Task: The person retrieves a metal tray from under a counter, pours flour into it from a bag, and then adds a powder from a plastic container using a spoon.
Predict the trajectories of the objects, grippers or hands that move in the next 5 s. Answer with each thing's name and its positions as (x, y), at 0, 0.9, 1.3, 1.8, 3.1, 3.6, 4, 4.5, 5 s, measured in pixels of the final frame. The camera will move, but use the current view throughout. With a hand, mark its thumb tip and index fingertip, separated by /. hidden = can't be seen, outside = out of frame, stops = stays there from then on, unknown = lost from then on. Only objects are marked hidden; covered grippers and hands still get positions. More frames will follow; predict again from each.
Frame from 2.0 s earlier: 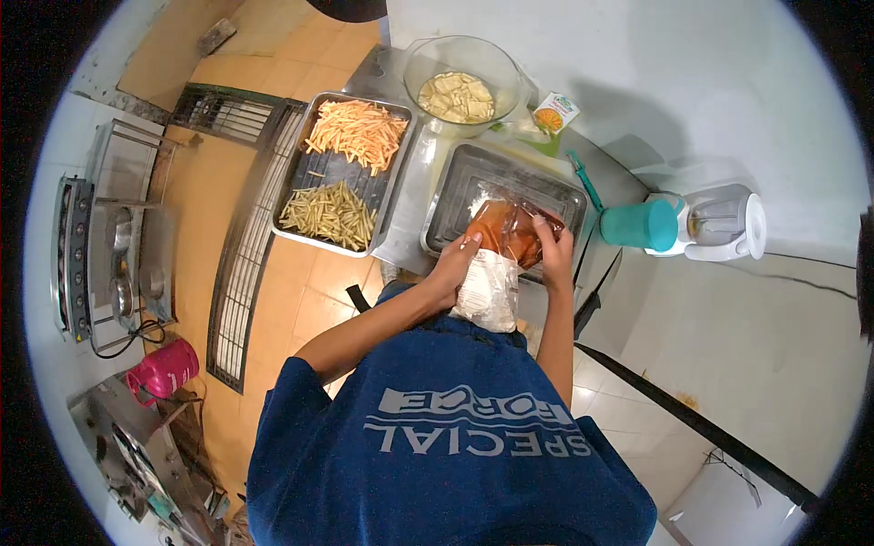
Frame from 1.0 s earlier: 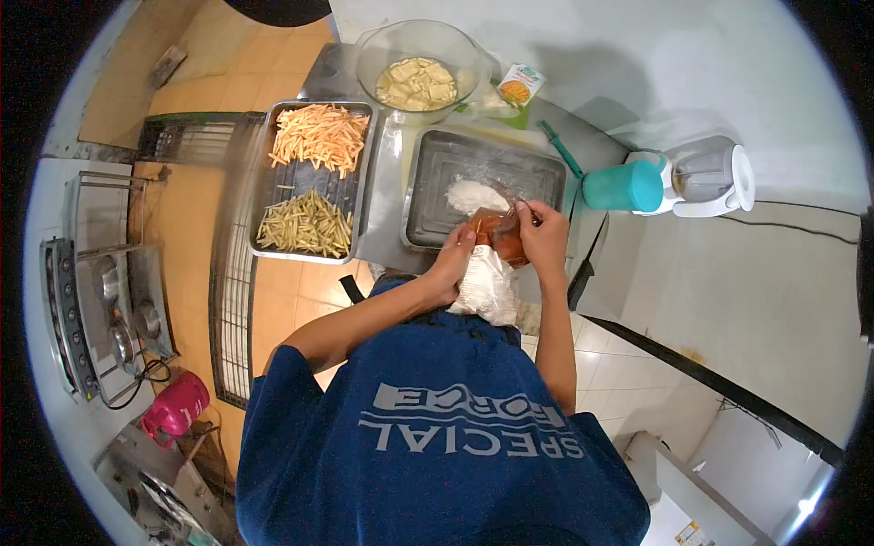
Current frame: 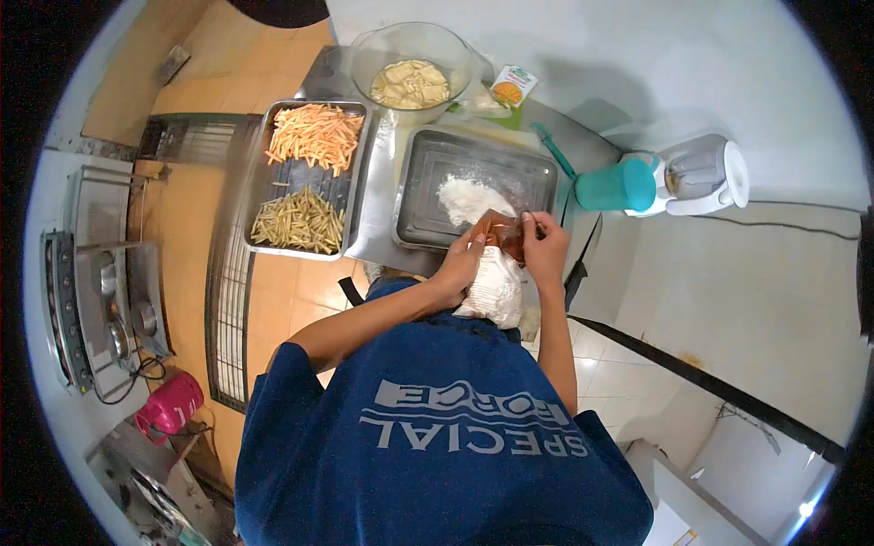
brown and clear plastic flour bag: (497, 266) (484, 242) (465, 240) (508, 257) (476, 244) (499, 245) (503, 245) (509, 237) (509, 241)
left hand: (483, 236)/(493, 231) (464, 214)/(462, 200) (442, 218)/(447, 205) (495, 229)/(484, 210) (466, 212)/(463, 196) (483, 220)/(490, 217) (491, 219)/(495, 220) (490, 218)/(498, 215) (484, 216)/(485, 207)
right hand: (526, 216)/(527, 220) (505, 187)/(506, 190) (482, 187)/(485, 190) (542, 213)/(542, 217) (505, 190)/(506, 194) (530, 192)/(530, 197) (534, 197)/(535, 202) (533, 210)/(526, 207) (537, 207)/(535, 212)

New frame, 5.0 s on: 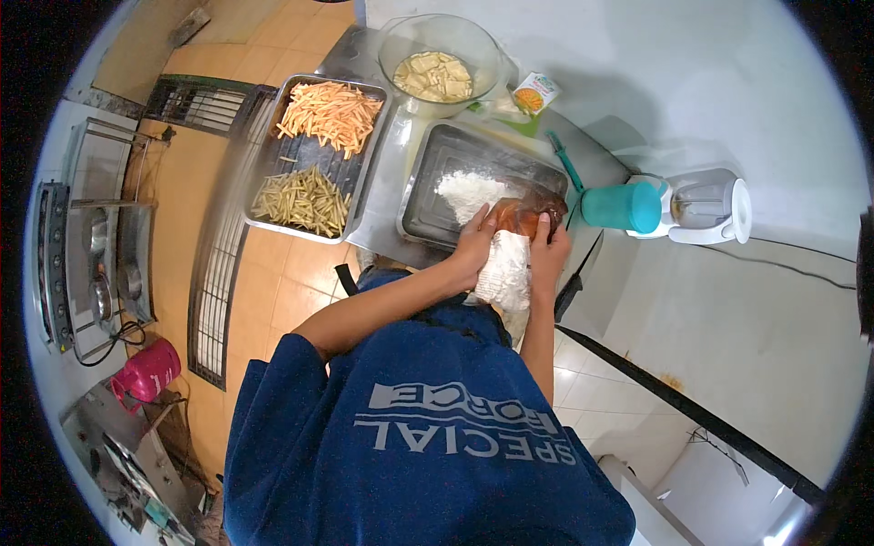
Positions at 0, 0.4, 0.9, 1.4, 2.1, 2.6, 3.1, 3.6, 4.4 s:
brown and clear plastic flour bag: (512, 246) (500, 243) (488, 238) (498, 246) (491, 241) (514, 253) (510, 257) (512, 256) (505, 258)
left hand: (491, 218)/(492, 208) (481, 215)/(481, 204) (472, 213)/(473, 197) (486, 219)/(489, 204) (471, 215)/(478, 205) (499, 228)/(509, 225) (498, 233)/(510, 240) (502, 239)/(507, 246) (491, 222)/(511, 231)
right hand: (544, 216)/(541, 221) (522, 205)/(524, 210) (512, 202)/(510, 207) (528, 212)/(526, 215) (512, 205)/(509, 211) (545, 220)/(540, 223) (543, 208)/(533, 213) (548, 203)/(543, 204) (540, 201)/(535, 194)

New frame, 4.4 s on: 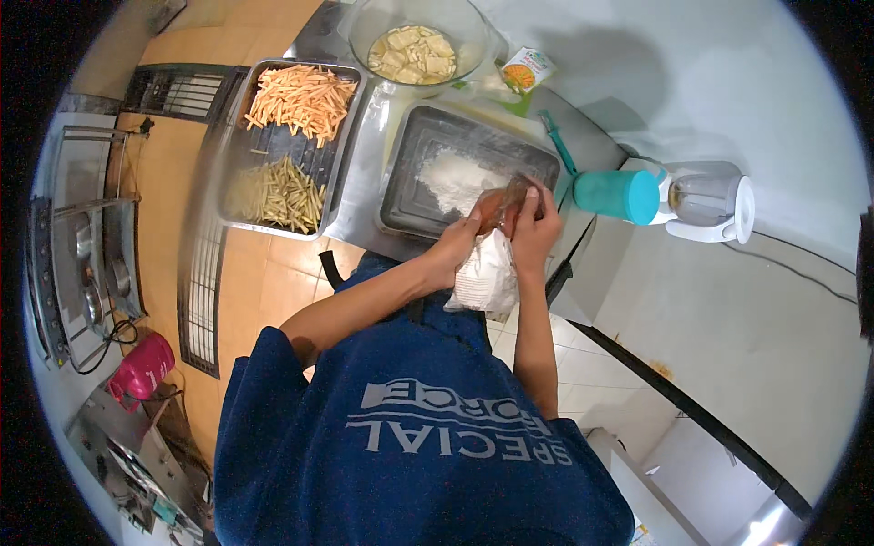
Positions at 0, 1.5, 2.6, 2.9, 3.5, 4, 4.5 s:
brown and clear plastic flour bag: (492, 248) (513, 256) (480, 236) (505, 246) (494, 239) (469, 229) (499, 248)
left hand: (478, 209)/(499, 218) (499, 219)/(518, 240) (463, 199)/(491, 214) (486, 211)/(515, 228) (476, 204)/(505, 220) (446, 194)/(476, 205) (486, 208)/(512, 230)
right hand: (530, 190)/(525, 181) (560, 211)/(557, 207) (516, 181)/(514, 176) (548, 198)/(547, 191) (533, 187)/(527, 181) (494, 166)/(489, 158) (532, 198)/(530, 190)

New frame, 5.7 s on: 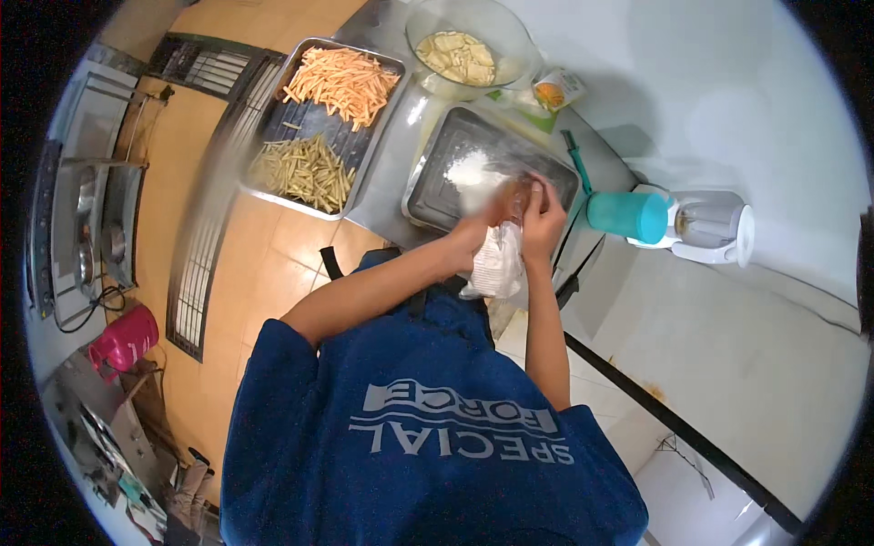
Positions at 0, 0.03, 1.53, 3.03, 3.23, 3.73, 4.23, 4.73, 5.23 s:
brown and clear plastic flour bag: (503, 238) (507, 238) (490, 229) (492, 236) (496, 238) (507, 240) (501, 239) (520, 243) (578, 242)
left hand: (488, 199)/(510, 220) (494, 201)/(515, 223) (475, 193)/(500, 215) (474, 203)/(498, 220) (480, 202)/(503, 222) (490, 206)/(511, 226) (488, 207)/(508, 228) (500, 206)/(512, 227) (538, 203)/(538, 207)
right hand: (543, 184)/(540, 176) (546, 186)/(543, 178) (529, 176)/(525, 170) (526, 184)/(521, 179) (538, 191)/(535, 182) (547, 196)/(543, 190) (536, 193)/(536, 188) (566, 213)/(562, 207) (601, 256)/(597, 241)

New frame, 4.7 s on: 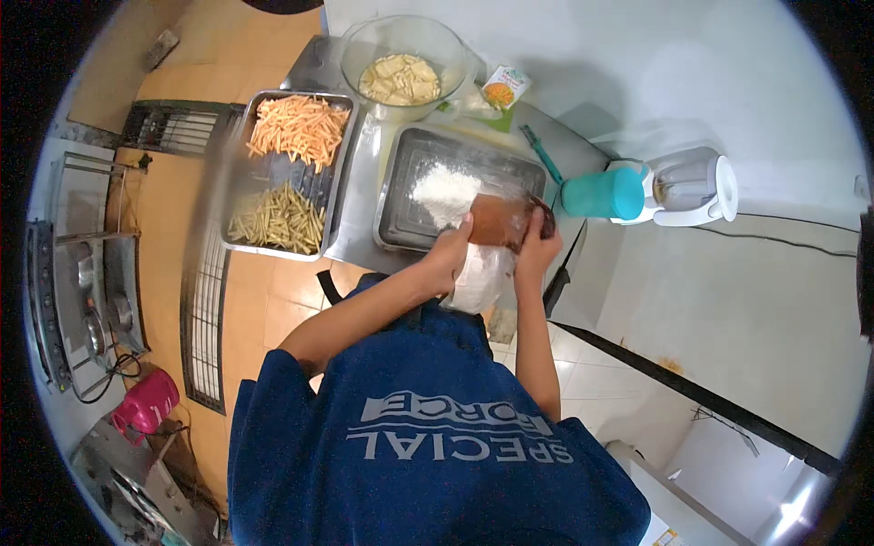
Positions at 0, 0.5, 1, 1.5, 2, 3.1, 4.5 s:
brown and clear plastic flour bag: (492, 248) (528, 234) (559, 166) (571, 130) (584, 131) (606, 133) (606, 133)
teal plastic container: (595, 195) (595, 195) (595, 195) (595, 195) (595, 195) (537, 277) (447, 276)
round teal lid: (627, 194) (627, 194) (627, 194) (627, 194) (627, 194) (586, 286) (499, 278)
left hand: (471, 215)/(489, 233) (498, 207)/(502, 210) (520, 187)/(519, 150) (519, 157)/(525, 130) (551, 140)/(555, 121) (524, 310)/(558, 225) (443, 325)/(465, 231)
right hand: (537, 209)/(533, 204) (577, 245)/(570, 231) (631, 179)/(613, 161) (649, 154)/(640, 145) (635, 138)/(632, 134) (546, 311)/(610, 242) (459, 321)/(513, 235)

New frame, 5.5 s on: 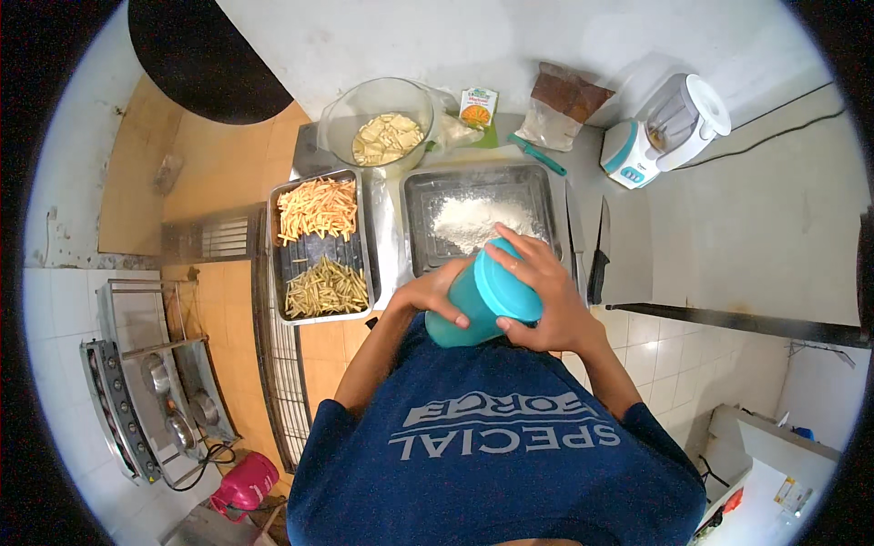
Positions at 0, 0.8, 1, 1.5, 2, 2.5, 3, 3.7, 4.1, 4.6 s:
teal plastic container: (468, 303) (460, 326) (466, 321) (490, 298) (491, 294) (498, 311) (473, 338) (473, 270) (468, 254) (486, 245)
round teal lid: (509, 283) (501, 327) (518, 317) (530, 301) (533, 301) (544, 310) (539, 352) (606, 232) (577, 227) (603, 224)
left hand: (465, 332)/(494, 265) (437, 320)/(501, 293) (499, 294)/(520, 270) (434, 248)/(429, 242) (421, 236)/(438, 238) (483, 352)/(519, 271) (448, 319)/(514, 290) (450, 323)/(459, 236) (472, 295)/(451, 216) (488, 288)/(472, 215)
right hand: (498, 322)/(491, 258) (510, 371)/(466, 351) (520, 360)/(481, 334) (523, 342)/(499, 298) (523, 332)/(505, 283) (526, 351)/(517, 293) (532, 401)/(509, 382) (593, 236)/(611, 208) (565, 229)/(581, 208) (534, 230)/(530, 214)

